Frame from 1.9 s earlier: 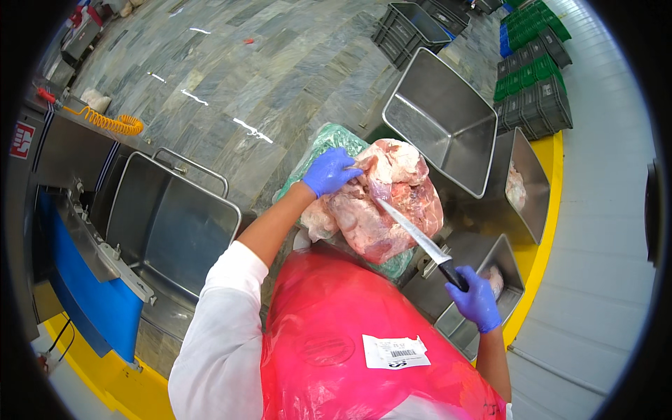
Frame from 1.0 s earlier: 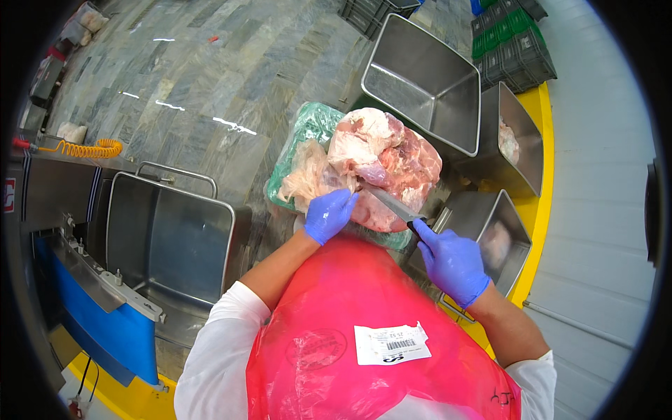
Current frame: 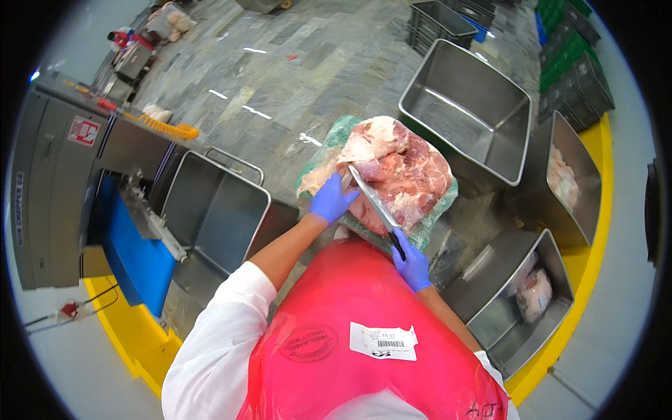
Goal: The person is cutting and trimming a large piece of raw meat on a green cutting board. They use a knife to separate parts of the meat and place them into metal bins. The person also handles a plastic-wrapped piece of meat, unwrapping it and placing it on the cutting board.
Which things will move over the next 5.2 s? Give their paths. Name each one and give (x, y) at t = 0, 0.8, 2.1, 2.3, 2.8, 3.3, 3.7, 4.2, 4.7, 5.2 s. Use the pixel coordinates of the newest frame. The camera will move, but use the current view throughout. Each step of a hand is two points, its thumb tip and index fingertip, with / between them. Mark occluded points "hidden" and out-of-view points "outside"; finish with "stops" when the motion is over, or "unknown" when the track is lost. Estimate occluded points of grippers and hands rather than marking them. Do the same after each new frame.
black-handled knife: (380, 208) (380, 212) (346, 173) (360, 164) (388, 169) (373, 199) (360, 194) (353, 170) (371, 164) (380, 177)
left hand: (357, 194)/(341, 183) (356, 173)/(352, 174) (361, 183)/(359, 187) (357, 183)/(356, 186) (345, 178)/(347, 179) (349, 181)/(350, 183) (356, 184)/(356, 186) (357, 190)/(356, 192) (348, 191)/(349, 193) (347, 184)/(349, 187)
right hand: (395, 249)/(399, 230) (404, 264)/(402, 239) (364, 181)/(367, 177) (380, 158)/(379, 153) (423, 164)/(415, 161) (414, 241)/(398, 213) (385, 227)/(381, 209) (373, 174)/(370, 170) (391, 161)/(380, 154) (400, 183)/(392, 170)

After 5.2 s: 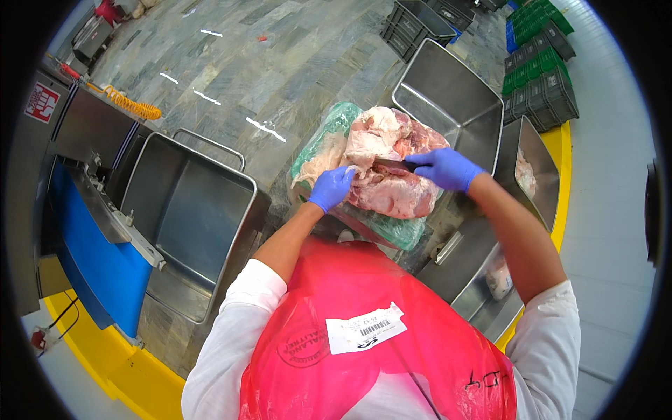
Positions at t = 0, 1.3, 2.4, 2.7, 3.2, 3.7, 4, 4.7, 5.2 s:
black-handled knife: (399, 166) (410, 191) (395, 176) (394, 200) (403, 196) (405, 188) (392, 182) (374, 135) (395, 187)
left hand: (352, 171)/(349, 175) (333, 175)/(331, 177) (353, 166)/(345, 172) (357, 175)/(347, 179) (347, 167)/(341, 172) (350, 164)/(349, 169) (360, 168)/(357, 174) (353, 180)/(349, 186) (332, 188)/(330, 193)
right hand: (421, 173)/(409, 160) (441, 207)/(432, 191) (418, 202)/(413, 193) (408, 234)/(405, 214) (430, 225)/(425, 206) (439, 216)/(430, 200) (422, 211)/(410, 194) (386, 115)/(386, 115) (423, 208)/(408, 189)

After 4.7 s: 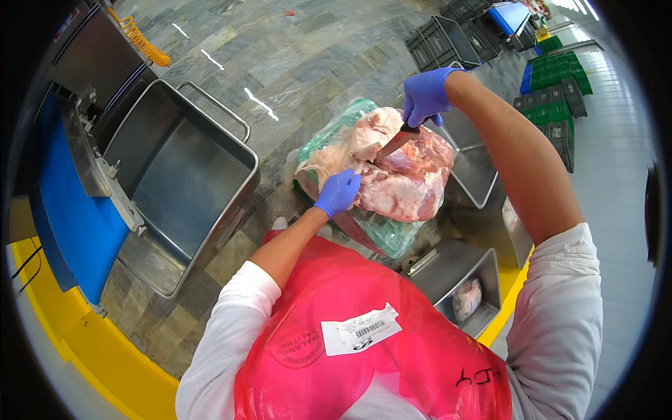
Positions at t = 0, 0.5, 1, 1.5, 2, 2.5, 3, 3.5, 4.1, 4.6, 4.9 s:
black-handled knife: (397, 142) (400, 196) (401, 193) (432, 272) (429, 222) (400, 235) stops
crumpled clear plastic wrap: (329, 163) (331, 160) (331, 163) (338, 146) (319, 152) (304, 163) (301, 153) (281, 162) (308, 169) (433, 249) (451, 310)
left hand: (359, 179)/(353, 183) (334, 180)/(328, 185) (317, 158)/(309, 154) (336, 188)/(332, 145) (302, 157)/(299, 146) (274, 173)/(272, 150) (283, 181)/(280, 157) (298, 141)/(293, 122) (298, 140)/(322, 151) (444, 245)/(432, 243) (455, 308)/(446, 295)
right hand: (418, 127)/(416, 127) (422, 224)/(413, 201) (412, 224)/(410, 202) (424, 309)/(436, 297) (412, 244)/(427, 235) (390, 240)/(398, 228) (321, 182)/(322, 156) (305, 184)/(301, 136) (317, 163)/(315, 149) (413, 246)/(425, 231) (449, 308)/(455, 295)

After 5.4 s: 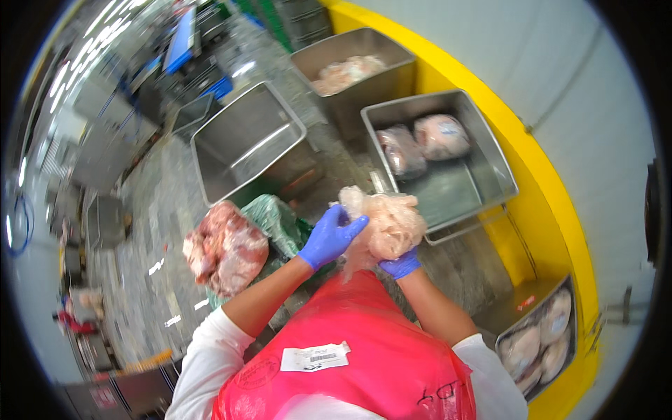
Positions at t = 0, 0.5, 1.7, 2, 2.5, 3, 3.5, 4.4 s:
large piece of raw meat: (226, 249) (226, 249) (226, 249) (223, 252) (220, 247) (226, 251) (245, 254) (239, 217)
crumpled clear plastic wrap: (383, 224) (390, 198) hidden hidden hidden hidden hidden hidden
large stainless steel bin: (250, 145) (250, 145) (249, 152) (238, 153) stops
left hand: (363, 222)/(349, 220) (256, 259)/(257, 256) (221, 312)/(220, 317) (210, 301)/(212, 304) (223, 268)/(221, 282) (221, 282)/(236, 273) (214, 279)/(227, 272) (198, 235)/(212, 228)
right hand: (369, 237)/(375, 213) (381, 219)/(383, 199) (297, 130)/(299, 129) (231, 233)/(220, 217) (230, 276)/(211, 262) (206, 262)/(190, 252) (243, 214)/(248, 210) (243, 169)/(245, 174)

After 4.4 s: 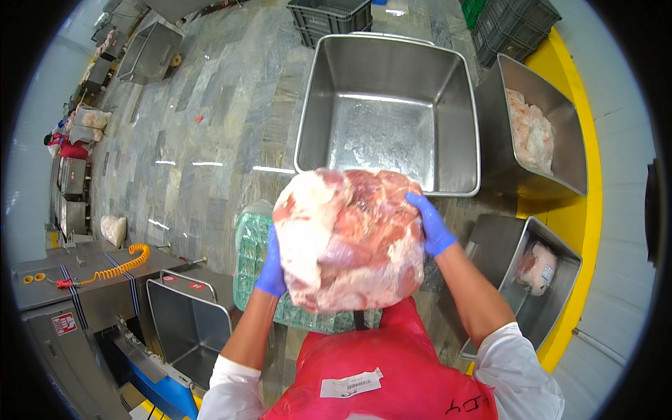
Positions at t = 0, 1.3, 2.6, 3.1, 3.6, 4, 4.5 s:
black-handled knife: (359, 318) (359, 318) (371, 284) (393, 304) (262, 329) (255, 340) (385, 317)
large piece of raw meat: (349, 239) (347, 128) stops
green crate covered in plastic: (299, 275) (299, 275) (316, 267) (316, 268) (278, 272) (280, 286) (312, 279)
large stainless steel bin: (388, 115) (393, 144) (378, 149) stops
left hand: (274, 228)/(299, 223) (325, 192)/(311, 200) (248, 269)/(246, 267) (240, 276)/(244, 271) (210, 263)/(220, 262) (221, 282)/(229, 282) (246, 290)/(243, 287)
right hand: (408, 196)/(397, 190) (432, 218)/(434, 223) (384, 307)/(394, 304) (387, 304)/(389, 305) (278, 296)/(279, 288) (281, 312)/(284, 310) (378, 318)/(381, 317)

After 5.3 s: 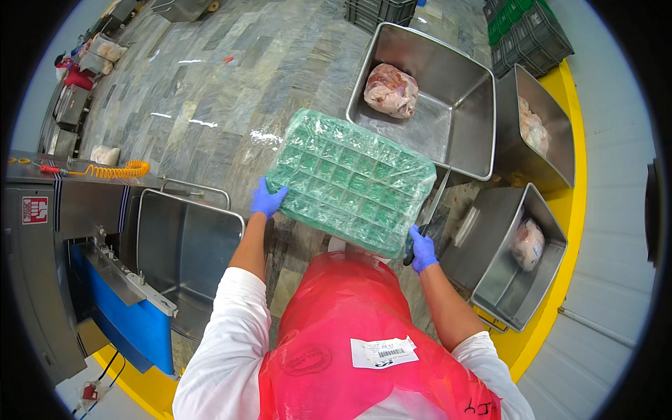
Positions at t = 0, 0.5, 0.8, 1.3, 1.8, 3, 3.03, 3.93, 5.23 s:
black-handled knife: (429, 213) (412, 198) (403, 179) (422, 197) (417, 206) (417, 206) (417, 206) hidden hidden
plastic-wrapped piece of meat: hidden (508, 223) (508, 223) (508, 223) (508, 223) (508, 223) (508, 223) (508, 223) (487, 217)
left hand: (287, 190)/(263, 177) (288, 208)/(277, 188) (270, 218)/(260, 196) (256, 199)/(242, 183) (260, 184)/(254, 174) (461, 230)/(464, 219) (465, 232)/(468, 220) (506, 205)/(503, 193) (506, 198)/(491, 187)
right hand: (411, 225)/(410, 225) (406, 222)/(414, 225) (393, 207)/(400, 209) (406, 219)/(415, 218) (423, 278)/(435, 275) (463, 326)/(460, 325) (463, 326)/(459, 325) (482, 273)/(480, 274) (488, 241)/(479, 242)

